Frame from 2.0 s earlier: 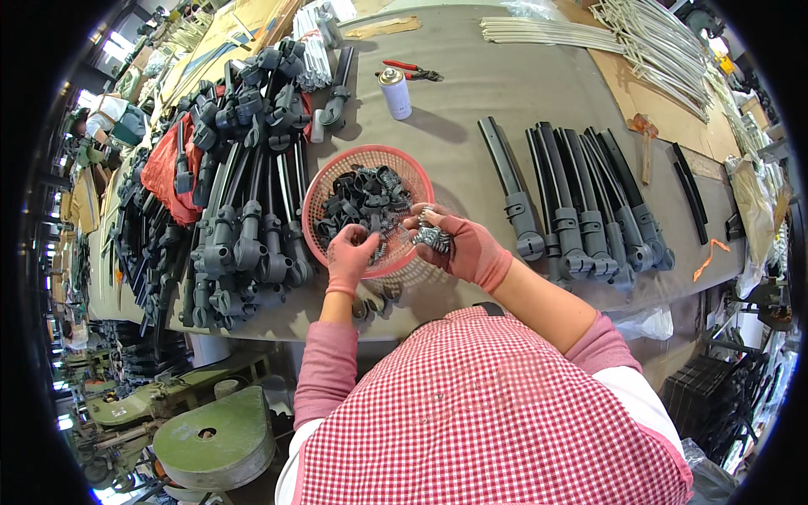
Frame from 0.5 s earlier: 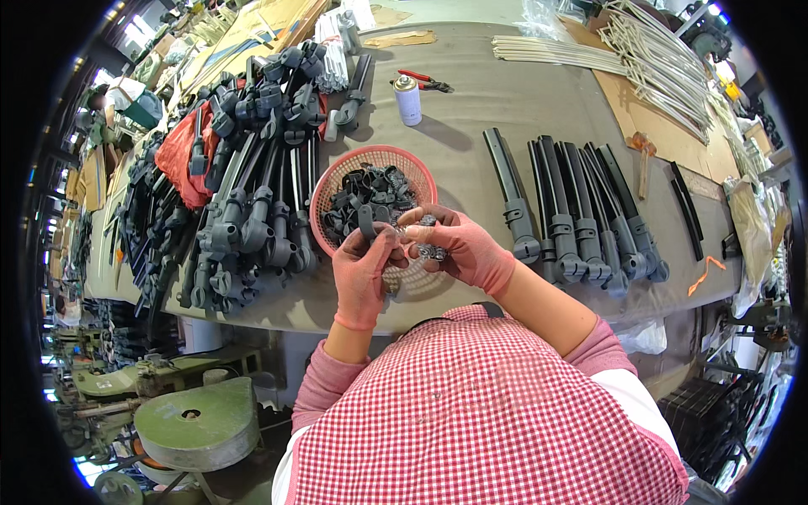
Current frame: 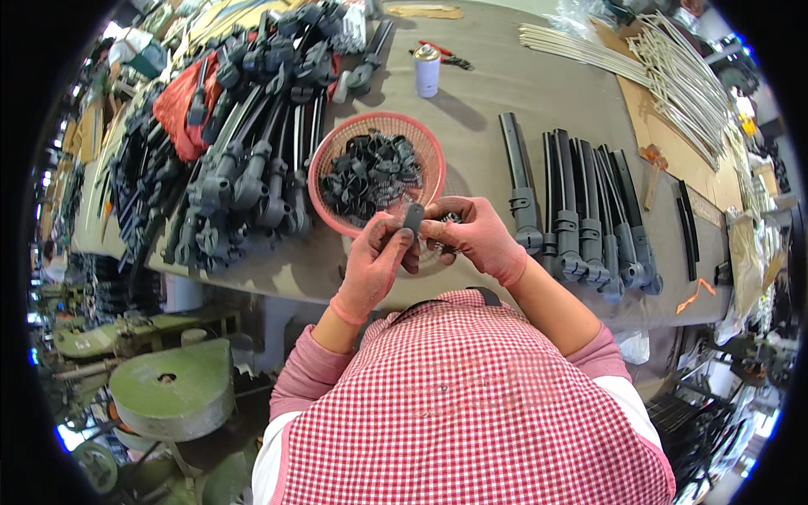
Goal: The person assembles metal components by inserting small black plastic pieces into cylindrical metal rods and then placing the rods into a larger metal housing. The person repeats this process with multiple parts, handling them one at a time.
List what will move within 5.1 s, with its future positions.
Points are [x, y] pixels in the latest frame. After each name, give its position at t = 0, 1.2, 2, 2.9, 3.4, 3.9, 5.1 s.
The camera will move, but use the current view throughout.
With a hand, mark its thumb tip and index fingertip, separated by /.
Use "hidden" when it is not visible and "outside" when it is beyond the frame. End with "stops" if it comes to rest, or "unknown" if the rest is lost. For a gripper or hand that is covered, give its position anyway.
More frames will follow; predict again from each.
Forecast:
bunch of small metal springs: [444, 227] [459, 242] [451, 247] [477, 247] [476, 226] [454, 220] [455, 243]
black plastic clip: hidden hidden [425, 238] [397, 262] [397, 262] hidden hidden
black plastic clip: hidden hidden hidden hidden [351, 161] [414, 201] [430, 222]
left hand: [404, 231]/[411, 230] [382, 225]/[361, 218] [417, 247]/[421, 243] [399, 221]/[391, 218] [372, 172]/[367, 169] [419, 214]/[420, 209] [424, 233]/[430, 234]
right hand: [423, 225]/[418, 225] [456, 216]/[439, 217] [433, 242]/[430, 241] [469, 235]/[459, 229] [469, 215]/[463, 210] [448, 212]/[442, 210] [441, 250]/[442, 228]

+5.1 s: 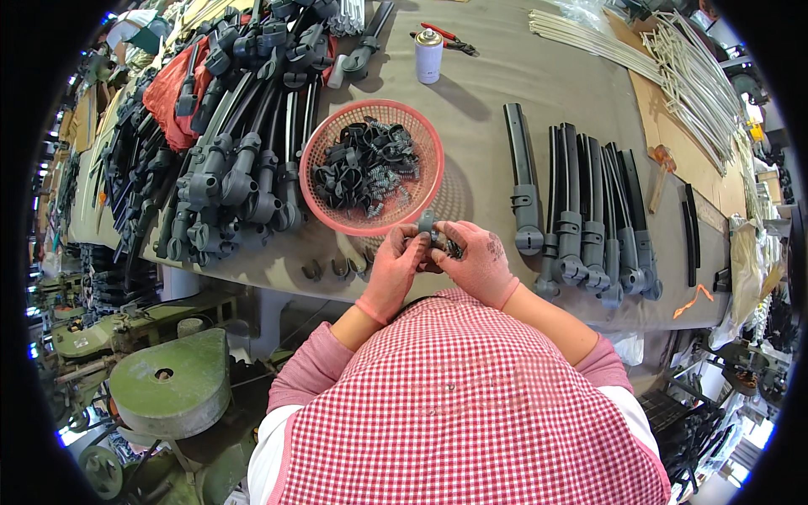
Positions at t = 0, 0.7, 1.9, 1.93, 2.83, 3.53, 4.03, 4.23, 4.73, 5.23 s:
bunch of small metal springs: [452, 247] hidden [459, 243] [459, 243] [471, 265] [462, 254] [474, 246] [466, 259] [436, 287] [469, 293]
black plastic clip: [427, 223] [424, 254] hidden hidden hidden hidden hidden hidden [414, 258] [414, 258]
black plastic clip: hidden hidden [428, 216] [427, 214] [422, 216] [396, 202] [440, 234] [430, 250] [331, 272] hidden
left hand: [420, 235]/[426, 235] [383, 173]/[386, 166] [421, 236]/[427, 219] [419, 235]/[426, 217] [425, 235]/[429, 228] [411, 220]/[416, 215] [432, 247]/[439, 239] [428, 263]/[431, 267] [338, 272]/[331, 268] [352, 195]/[348, 187]
right hand: [437, 254]/[438, 231] [421, 268]/[418, 264] [437, 249]/[430, 249] [439, 244]/[430, 243] [446, 246]/[435, 244] [445, 235]/[438, 220] [454, 248]/[450, 244] [440, 259]/[437, 255] [425, 279]/[418, 279] [449, 262]/[437, 265]

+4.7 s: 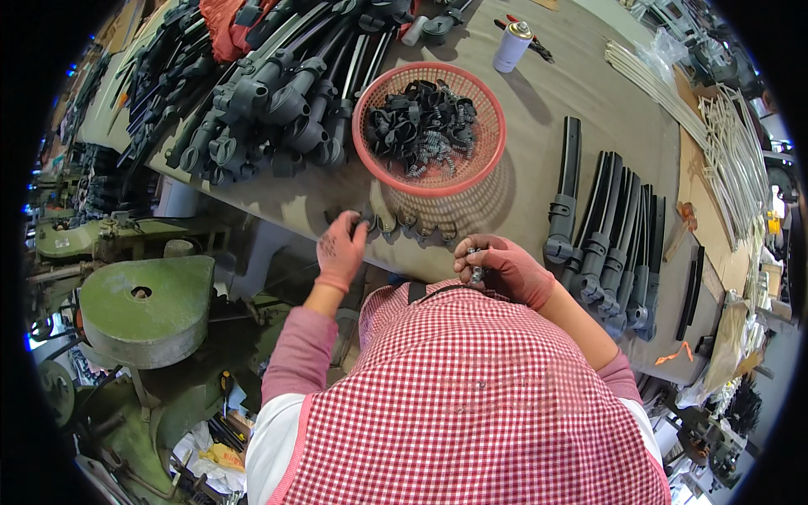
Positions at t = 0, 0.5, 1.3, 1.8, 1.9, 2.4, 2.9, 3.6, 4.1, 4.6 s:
bunch of small metal springs: [476, 266] [506, 281] [524, 212] [512, 224] [503, 229] [499, 213] [495, 199] [508, 222] stops
black plastic clip: hidden hidden [432, 120] [472, 196] [464, 199] [470, 229] [457, 236] stops
black plastic clip: hidden hidden hidden hidden hidden hidden [432, 114] [474, 190] [492, 204] [475, 213]
left hand: [364, 226]/[357, 219] [403, 151]/[402, 142] [428, 127]/[430, 131] [467, 210]/[473, 209] [459, 209]/[466, 210] [428, 136]/[420, 125] [434, 123]/[432, 122] [478, 209]/[480, 197] [486, 216]/[491, 205] [469, 221]/[474, 217]
right hand: [468, 255]/[458, 253] [495, 245]/[479, 245] [504, 205]/[500, 202] [486, 218]/[484, 201] [480, 233]/[477, 210] [471, 244]/[475, 231] [504, 197]/[491, 186] [518, 203]/[498, 198] [499, 227]/[495, 219] [489, 227]/[487, 227]

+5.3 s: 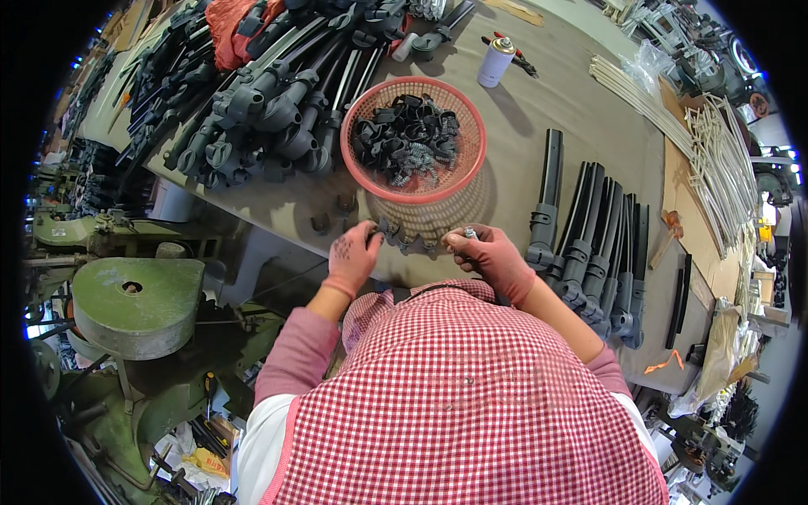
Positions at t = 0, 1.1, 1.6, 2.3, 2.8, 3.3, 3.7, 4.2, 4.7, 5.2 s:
bunch of small metal springs: [468, 237] [504, 230] [513, 223] [510, 240] [500, 238] [516, 242] [501, 251] [531, 238] [517, 244] [456, 252]
black plastic clip: [374, 232] hidden hidden hidden hidden hidden hidden hidden [352, 229] [352, 229]
black plastic clip: hidden hidden [422, 151] [476, 196] [476, 206] [469, 196] [481, 209] [492, 218] [486, 230] [442, 228]
left hand: [381, 235]/[375, 227] [380, 152]/[376, 152] [424, 153]/[430, 156] [473, 218]/[477, 211] [480, 216]/[476, 222] [477, 219]/[479, 209] [479, 218]/[478, 215] [489, 233]/[502, 218] [475, 241]/[483, 239] [437, 235]/[443, 231]
right hand: [451, 238]/[443, 238] [490, 231]/[482, 229] [498, 218]/[487, 214] [495, 244]/[485, 243] [497, 244]/[503, 225] [503, 249]/[496, 252] [486, 250]/[498, 247] [509, 232]/[502, 229] [494, 241]/[488, 238] [447, 255]/[449, 236]

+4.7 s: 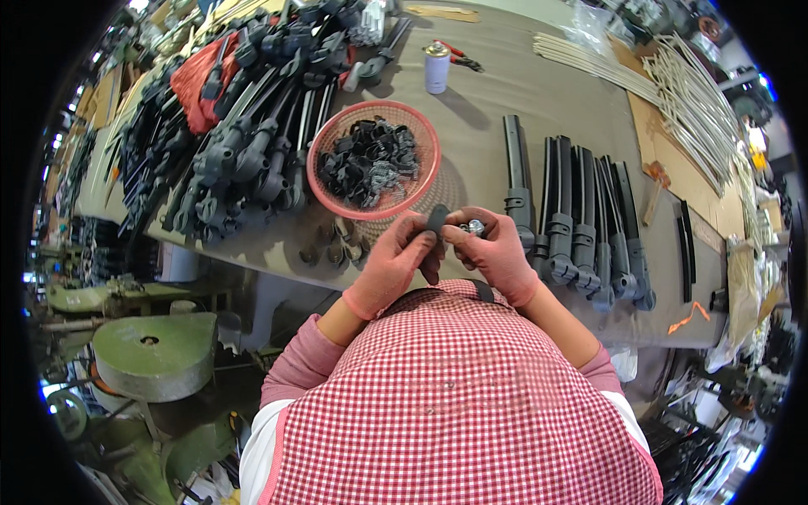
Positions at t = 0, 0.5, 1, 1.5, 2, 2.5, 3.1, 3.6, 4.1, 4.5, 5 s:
bunch of small metal springs: [473, 227] [427, 251] [450, 225] [470, 202] [441, 177] [454, 190] [473, 186] [468, 206] [446, 234] [435, 242] [422, 252]
black plastic clip: [436, 220] [389, 224] [459, 232] [420, 204] stops
black plastic clip: hidden hidden hidden hidden [396, 151] [399, 170] [394, 172] [425, 191] [423, 228] [405, 242] [401, 250]
left hand: [430, 233]/[439, 230] [406, 240]/[413, 235] [395, 179]/[397, 172] [401, 175]/[401, 165] [392, 163]/[401, 166] [409, 186]/[417, 176] [412, 184]/[417, 181] [426, 207]/[436, 203] [417, 239]/[427, 237] [399, 252]/[408, 247] [395, 263]/[399, 257]
right hand: [448, 229]/[445, 229] [419, 256]/[418, 239] [466, 257]/[470, 250] [469, 194]/[462, 198] [438, 173]/[432, 177] [451, 176]/[440, 190] [468, 194]/[459, 194] [452, 209]/[447, 205] [434, 240]/[429, 235] [422, 249]/[416, 246] [407, 260]/[405, 255]

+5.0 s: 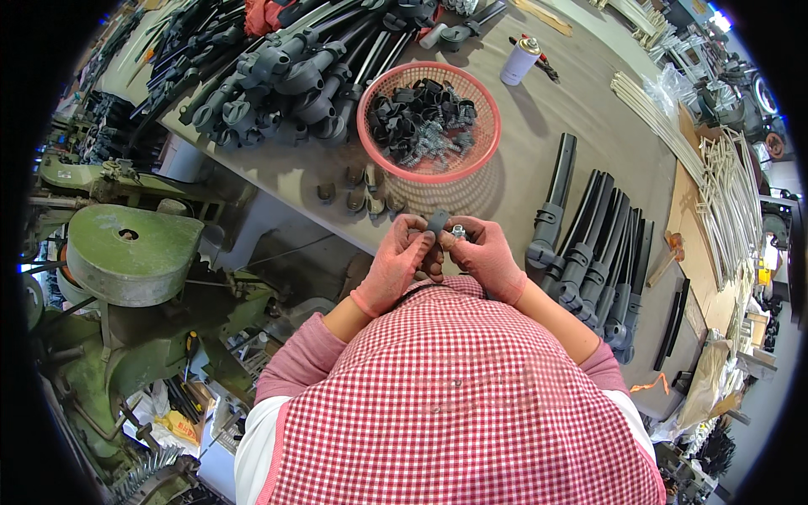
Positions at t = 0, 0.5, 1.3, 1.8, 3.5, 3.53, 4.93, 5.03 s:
bunch of small metal springs: [458, 232] [472, 229] [521, 227] [493, 175] [474, 202] [477, 204] [480, 216] [483, 210]
black plastic clip: [437, 222] [325, 172] hidden hidden hidden hidden hidden hidden
left hand: [427, 233]/[431, 229] [332, 174]/[321, 170] [453, 147]/[452, 139] [449, 161]/[457, 158] [394, 158]/[392, 158] [392, 156]/[394, 157] [465, 203]/[469, 190] [468, 198]/[471, 184]
right hand: [441, 235]/[438, 229] [462, 213]/[453, 229] [511, 222]/[503, 221] [478, 167]/[476, 161] [474, 172]/[461, 181] [478, 174]/[464, 182] [488, 223]/[481, 231] [493, 221]/[488, 223]

